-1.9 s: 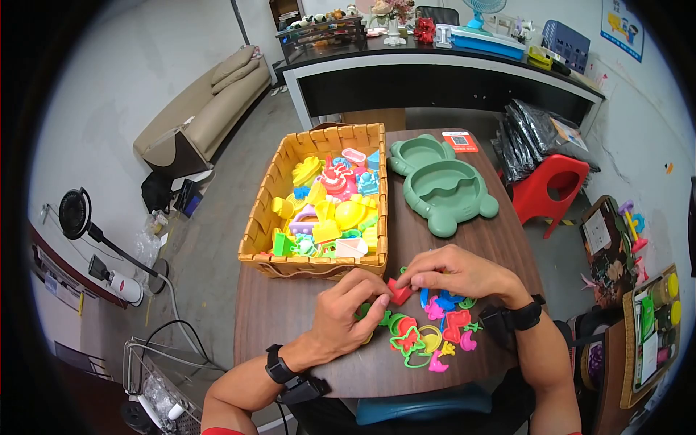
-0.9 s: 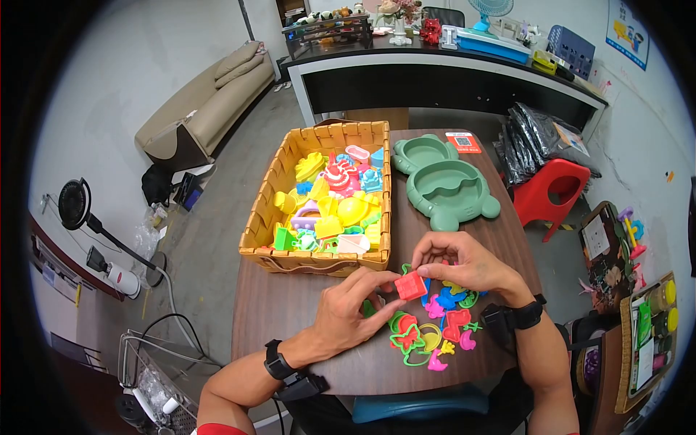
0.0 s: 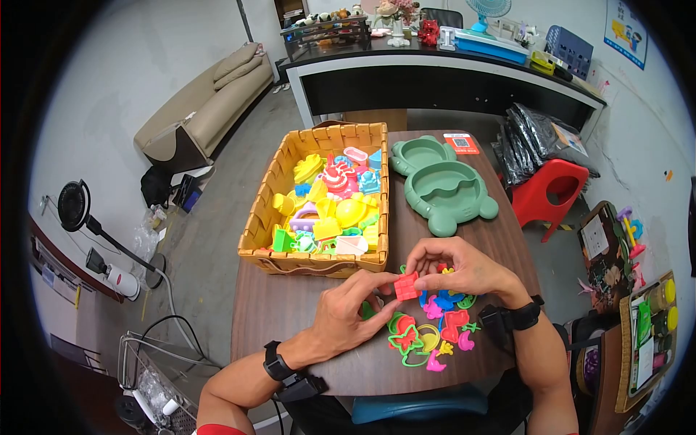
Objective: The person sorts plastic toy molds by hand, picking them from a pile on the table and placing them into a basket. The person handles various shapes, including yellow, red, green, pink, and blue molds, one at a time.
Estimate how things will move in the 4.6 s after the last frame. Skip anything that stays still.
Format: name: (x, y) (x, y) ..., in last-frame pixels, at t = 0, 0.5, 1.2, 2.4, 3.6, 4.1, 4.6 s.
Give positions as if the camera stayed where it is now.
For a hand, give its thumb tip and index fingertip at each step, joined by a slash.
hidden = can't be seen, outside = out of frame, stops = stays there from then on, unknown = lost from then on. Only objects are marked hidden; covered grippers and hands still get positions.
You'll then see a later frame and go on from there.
left hand: (364, 289)/(362, 247) (366, 291)/(365, 250) (369, 291)/(369, 252) (372, 294)/(374, 258) (375, 298)/(378, 265) (377, 299)/(379, 268) (378, 301)/(380, 270)

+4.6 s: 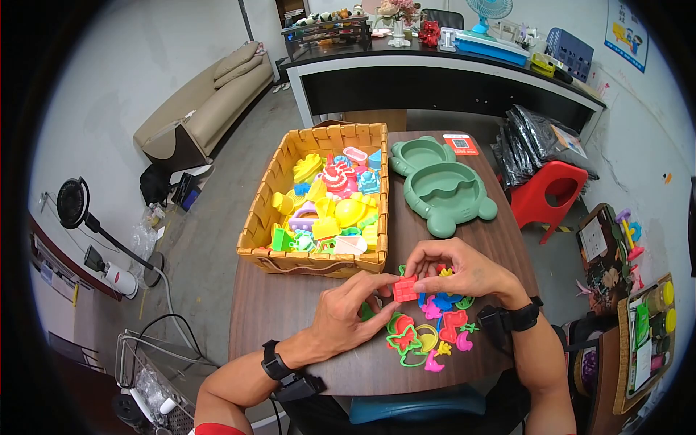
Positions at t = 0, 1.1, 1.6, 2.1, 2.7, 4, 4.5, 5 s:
red house-shaped mold: (406, 288) (406, 286) (360, 245) (309, 230) (307, 241) stops
green star cutter: (403, 271) (403, 271) (403, 271) (403, 271) (411, 274) (431, 284) (439, 280) (437, 277)
left hand: (376, 301)/(378, 271) (381, 304)/(385, 276) (383, 304)/(386, 278) (377, 306)/(380, 281) (386, 309)/(390, 285) (399, 306)/(398, 285) (407, 301)/(406, 281) (409, 303)/(408, 284)

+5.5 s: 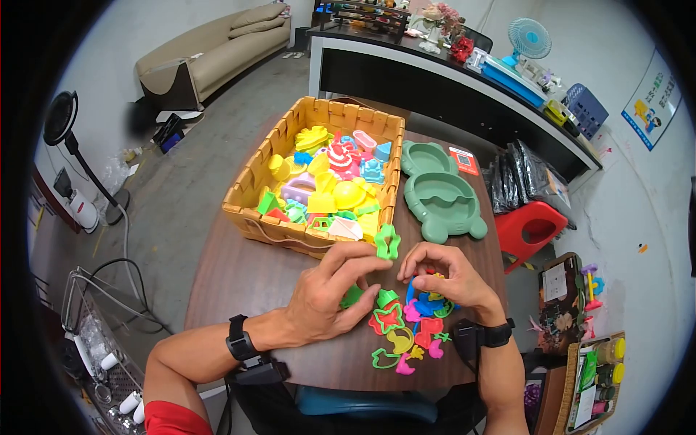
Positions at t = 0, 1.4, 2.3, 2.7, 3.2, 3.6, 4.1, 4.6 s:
green star cutter: (387, 241) (392, 239) (401, 255) (397, 268) (413, 250) (424, 223) (404, 190) hidden
left hand: (365, 299)/(368, 281) (367, 303)/(370, 288) (368, 304)/(371, 291) (369, 305)/(372, 294) (378, 304)/(380, 293) (396, 292)/(396, 281) (423, 285)/(422, 275) (437, 284)/(434, 275)
right hand: (400, 285)/(397, 273) (393, 282)/(383, 255) (404, 266)/(404, 252) (399, 263)/(401, 254) (417, 241)/(415, 240) (435, 230)/(424, 227) (431, 192)/(423, 173) (390, 212)/(371, 197)

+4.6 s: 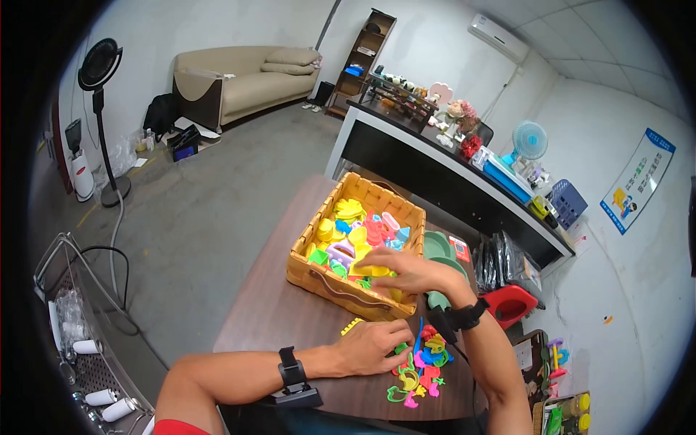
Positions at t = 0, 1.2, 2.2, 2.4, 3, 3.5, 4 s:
large yellow sand mold: (349, 210) (349, 210) (351, 215) (353, 224) (356, 210) (347, 216) (354, 210)
left hand: (405, 353)/(403, 344) (417, 357)/(414, 351) (418, 361)/(413, 353) (421, 361)/(416, 353) (422, 359)/(417, 351) (417, 360)/(412, 352) (416, 361)/(411, 351)
right hand: (368, 281)/(353, 263) (378, 215)/(365, 211) (346, 212)/(345, 202) (347, 219)/(345, 209) (356, 227)/(342, 215) (346, 224)/(337, 221) (353, 229)/(334, 217)

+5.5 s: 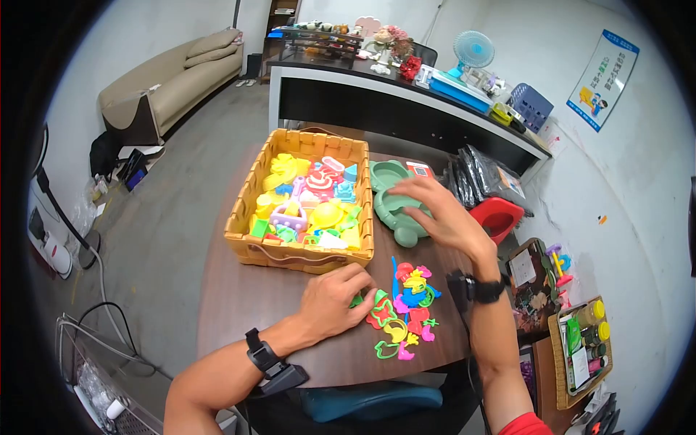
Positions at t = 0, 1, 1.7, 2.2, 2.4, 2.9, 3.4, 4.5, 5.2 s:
yellow butterfly cutter: (414, 282) (414, 282) (339, 306) (335, 317) (331, 319) (326, 308) (313, 292) (311, 257) hidden
pink animal mold: hidden (355, 285) (349, 298) (344, 301) (341, 301) (347, 299) (352, 299) (361, 302) (356, 303)
left hand: (370, 293)/(364, 289) (291, 301)/(285, 305) (297, 300)/(292, 290) (294, 300)/(289, 281) (289, 299)/(284, 276) (292, 299)/(285, 267) (290, 295)/(279, 253) (305, 291)/(293, 236) (296, 288)/(283, 231)
right hand: (395, 213)/(380, 193) (366, 300)/(343, 276) (348, 307)/(339, 285) (340, 316)/(332, 293) (336, 314)/(329, 292) (343, 313)/(336, 292) (347, 313)/(341, 292) (358, 315)/(350, 297) (351, 316)/(343, 299)

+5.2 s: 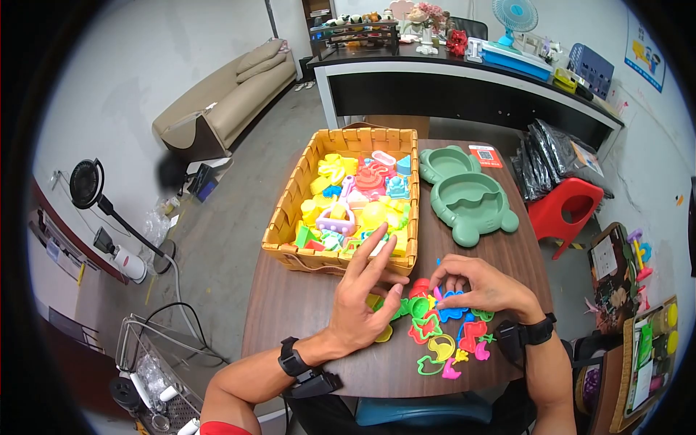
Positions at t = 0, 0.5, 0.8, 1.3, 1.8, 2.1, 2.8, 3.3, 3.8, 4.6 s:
blue bear mold: (451, 307) (449, 306) (448, 309) (449, 302) (447, 298) (443, 293) (421, 281) (416, 271) (414, 275) (412, 269)
pink animal mold: (438, 294) (439, 289) (446, 291) (449, 284) (452, 274) (458, 266) (452, 273) (450, 281) stops
right hand: (432, 308)/(425, 289) (431, 305)/(430, 284) (430, 302)/(439, 287) (428, 295)/(431, 283) (430, 287)/(435, 284) (434, 271)/(438, 272) (431, 272)/(435, 273) (431, 274)/(436, 275) stops

